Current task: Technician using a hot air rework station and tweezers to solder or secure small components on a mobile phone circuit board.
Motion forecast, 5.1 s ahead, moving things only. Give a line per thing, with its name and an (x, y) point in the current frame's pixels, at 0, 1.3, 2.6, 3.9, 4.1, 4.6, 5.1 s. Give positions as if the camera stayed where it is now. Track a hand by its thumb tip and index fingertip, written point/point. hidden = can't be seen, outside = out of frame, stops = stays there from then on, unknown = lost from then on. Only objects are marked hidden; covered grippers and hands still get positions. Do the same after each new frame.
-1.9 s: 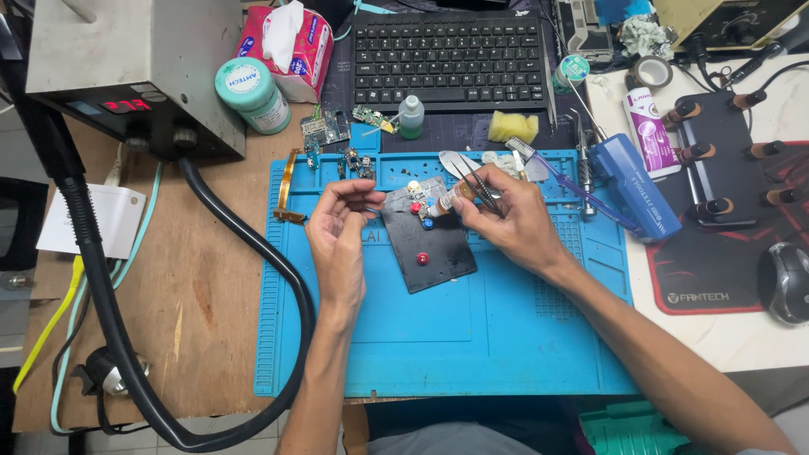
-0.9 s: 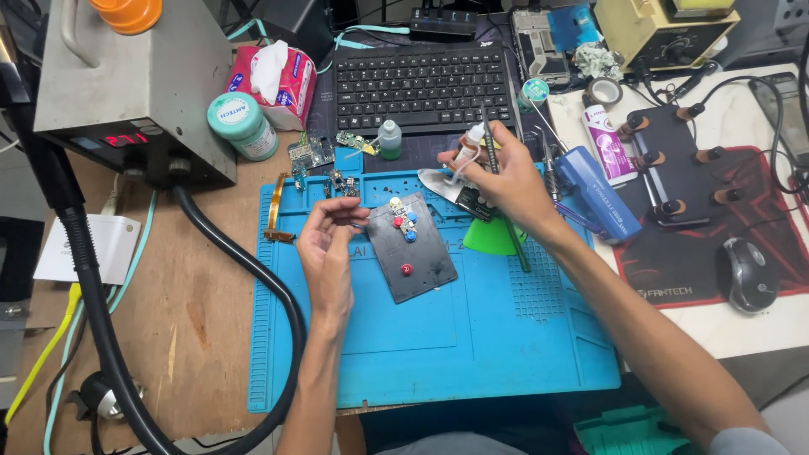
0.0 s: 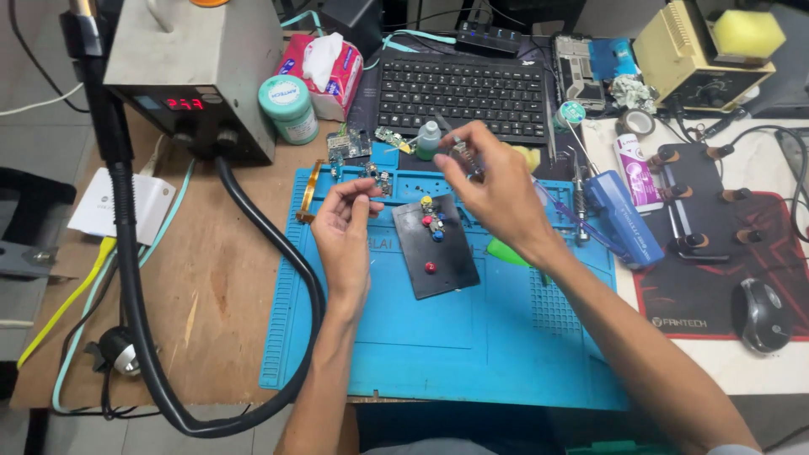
metal tweezers: (449, 130) (299, 198) (532, 173) hidden hidden hidden hidden
black hot air gun with hose: (105, 107) (105, 107) (169, 69) (328, 311) (327, 305) (331, 299) (335, 296)
left hand: (364, 199)/(372, 182) (99, 148)/(104, 138) (47, 158)/(47, 87) (296, 298)/(304, 320) (297, 292)/(305, 314) (300, 286)/(306, 311) (305, 281)/(308, 307)
right hand: (437, 163)/(440, 148) (300, 209)/(293, 213) (534, 175)/(530, 168) (299, 158)/(230, 128) (296, 155)/(229, 125) (296, 155)/(230, 124) (304, 155)/(242, 118)

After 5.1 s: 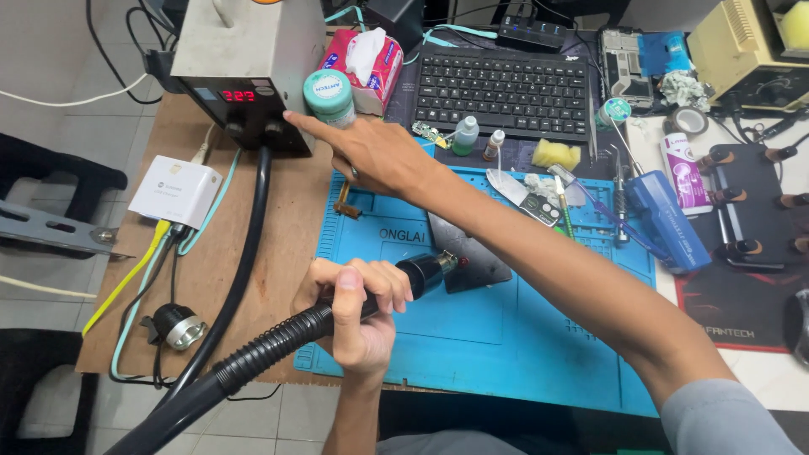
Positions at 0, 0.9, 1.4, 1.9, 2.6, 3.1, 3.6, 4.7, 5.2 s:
metal tweezers: hidden (567, 195) (550, 241) (539, 249) (540, 252) (542, 253) (591, 234) (567, 205) (551, 210)
black hot air gun with hose: (379, 289) (449, 190) (479, 170) (476, 162) (478, 173) (466, 169) (433, 146) (431, 143) (451, 153)
left hand: (353, 274)/(354, 299) (474, 127)/(445, 175) (536, 120)/(486, 161) (531, 109)/(481, 152) (542, 150)/(494, 180) (529, 163)/(486, 203) (463, 81)/(434, 143) (450, 75)/(425, 135) (490, 91)/(452, 147)
right hand: (345, 150)/(290, 112) (550, 198)/(549, 190) (533, 232)/(543, 230) (521, 243)/(532, 237) (523, 247)/(533, 239) (528, 245)/(536, 239) (590, 202)/(551, 200) (595, 233)/(542, 206) (570, 238)/(528, 213)

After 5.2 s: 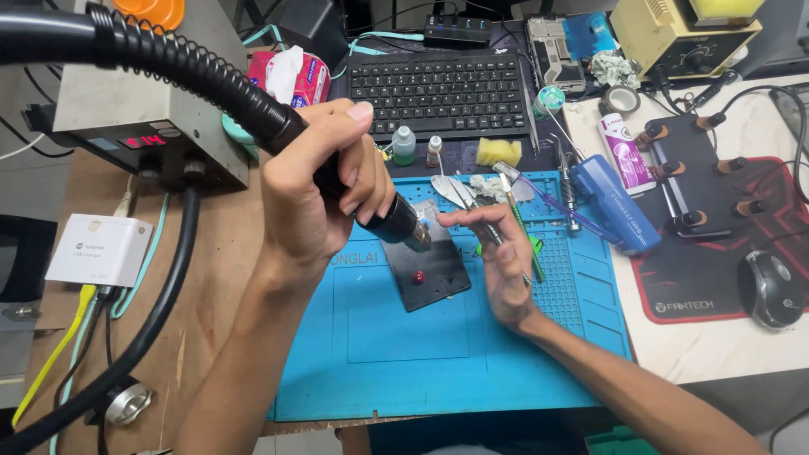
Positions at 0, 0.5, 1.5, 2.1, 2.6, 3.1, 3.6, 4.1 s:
metal tweezers: (483, 217) (501, 237) (478, 274) (476, 271) (476, 271) (478, 272) (478, 245) (464, 263)
black hot air gun with hose: (348, 183) (363, 179) (384, 186) (389, 185) (387, 183) (390, 187) (381, 184) (354, 173)
left hand: (368, 115)/(341, 180) (402, 128)/(367, 186) (443, 157)/(404, 209) (443, 163)/(405, 211) (445, 161)/(404, 211) (445, 165)/(405, 211) (435, 160)/(396, 208) (406, 139)/(370, 198)
right hand: (502, 245)/(464, 221) (481, 219)/(479, 203) (451, 262)/(464, 255) (451, 261)/(464, 256) (454, 260)/(465, 256) (453, 259)/(465, 256) (456, 240)/(466, 231) (412, 301)/(448, 267)

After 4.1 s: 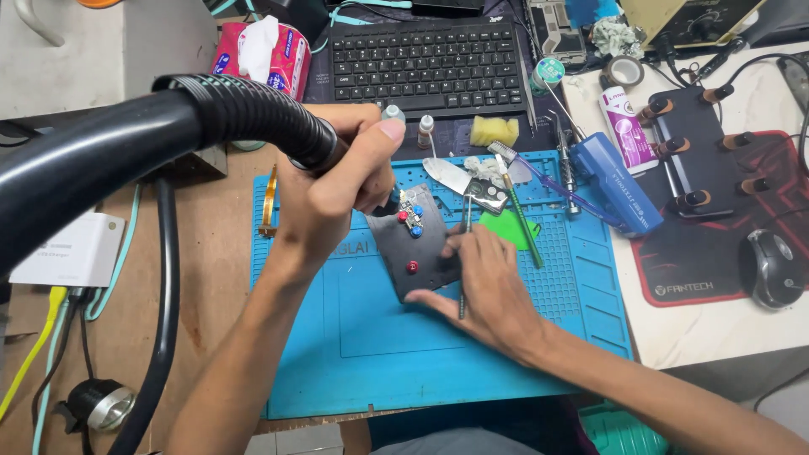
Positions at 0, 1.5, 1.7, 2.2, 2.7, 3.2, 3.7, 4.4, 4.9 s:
metal tweezers: (465, 253) (511, 215) (511, 226) (488, 231) (483, 239) stops
black hot air gun with hose: (344, 167) (376, 172) (372, 168) (376, 172) (365, 166) (365, 165) (370, 169) (369, 170) (374, 175)
left hand: (402, 125)/(363, 194) (431, 135)/(397, 198) (424, 130)/(389, 195) (432, 133)/(392, 195) (417, 126)/(387, 188) (428, 136)/(389, 194) (430, 138)/(391, 196) (431, 140)/(389, 199) (437, 144)/(396, 202)
right hand: (411, 294)/(448, 258) (483, 199)/(471, 178) (478, 208)/(460, 189) (462, 226)/(469, 215) (459, 235)/(470, 228) stops

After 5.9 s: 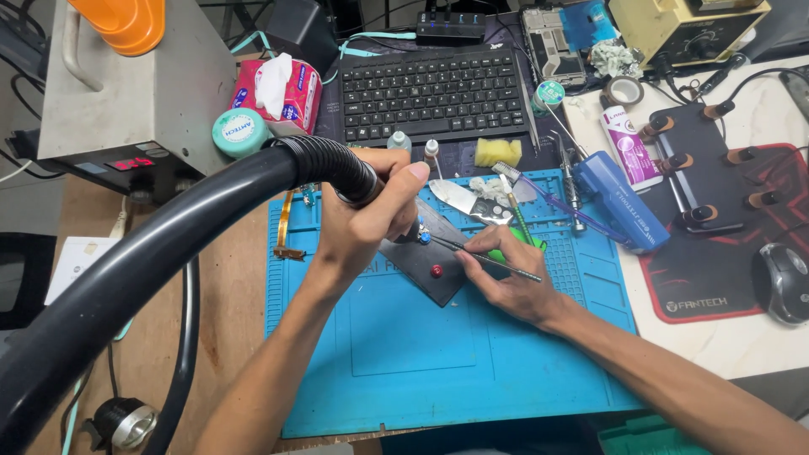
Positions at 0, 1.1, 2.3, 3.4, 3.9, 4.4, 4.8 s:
metal tweezers: (485, 258) (481, 259) (470, 262) stops
right hand: (461, 255)/(469, 250) (456, 258)/(465, 251) (439, 257)/(449, 254) stops

